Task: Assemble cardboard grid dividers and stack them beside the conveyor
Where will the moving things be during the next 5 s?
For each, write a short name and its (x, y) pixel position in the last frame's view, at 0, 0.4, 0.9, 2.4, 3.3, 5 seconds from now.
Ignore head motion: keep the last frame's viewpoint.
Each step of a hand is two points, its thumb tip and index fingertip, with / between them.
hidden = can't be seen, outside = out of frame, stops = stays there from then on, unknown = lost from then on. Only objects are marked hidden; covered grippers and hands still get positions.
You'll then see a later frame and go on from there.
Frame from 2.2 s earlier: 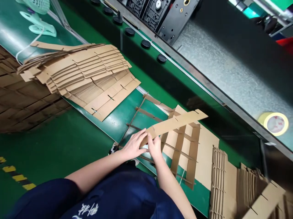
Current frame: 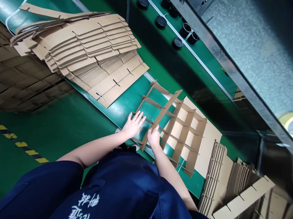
cardboard grid divider: (169, 127) (169, 127) (169, 127) (169, 127) (169, 127) (69, 116)
short slotted cardboard strip: (162, 116) (160, 118) (157, 119) (156, 119) (155, 120) hidden
left hand: (141, 127)/(146, 117) (141, 127)/(146, 117) (141, 127)/(146, 117) (148, 146)/(145, 137) (143, 149)/(150, 137) outside
right hand: (151, 128)/(157, 124) (161, 113)/(164, 109) (160, 111)/(164, 108) (159, 112)/(164, 108) (157, 112)/(165, 106) unknown

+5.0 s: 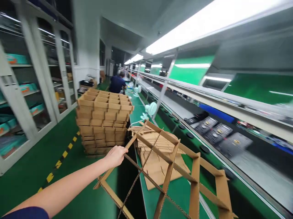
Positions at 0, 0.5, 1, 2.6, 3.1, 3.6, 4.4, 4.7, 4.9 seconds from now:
cardboard grid divider: (167, 179) (112, 108) (107, 94) hidden hidden hidden hidden hidden hidden
short slotted cardboard strip: hidden hidden hidden hidden hidden (194, 209) (193, 205) (199, 205) (203, 204)
left hand: (120, 155)/(127, 154) (79, 101)/(83, 99) (85, 88)/(84, 86) unknown

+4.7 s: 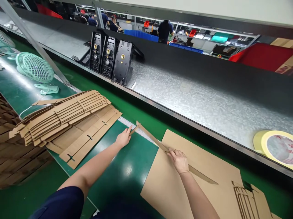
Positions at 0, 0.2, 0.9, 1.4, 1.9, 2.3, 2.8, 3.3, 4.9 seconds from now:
short slotted cardboard strip: (130, 134) (134, 130) (133, 131) (134, 131) (127, 140) (125, 141) (126, 139) (127, 138) (120, 147)
long slotted cardboard strip: (175, 156) (176, 156) (176, 150) (174, 148) (174, 153) stops
long slotted cardboard strip: hidden hidden hidden outside outside (165, 178) (172, 175) (167, 173) (165, 168)
left hand: (130, 135)/(132, 125) (135, 130)/(139, 122) (135, 128)/(137, 124) (137, 132)/(136, 121) (124, 147)/(123, 136) (121, 145)/(123, 140) (121, 145)/(125, 134) (121, 145)/(125, 135) (108, 160)/(109, 155)
right hand: (169, 153)/(169, 149) (170, 153)/(169, 149) (171, 149)/(169, 146) (183, 161)/(186, 153) outside (169, 181)/(174, 174) (161, 165)/(162, 160) (165, 170)/(163, 166) unknown

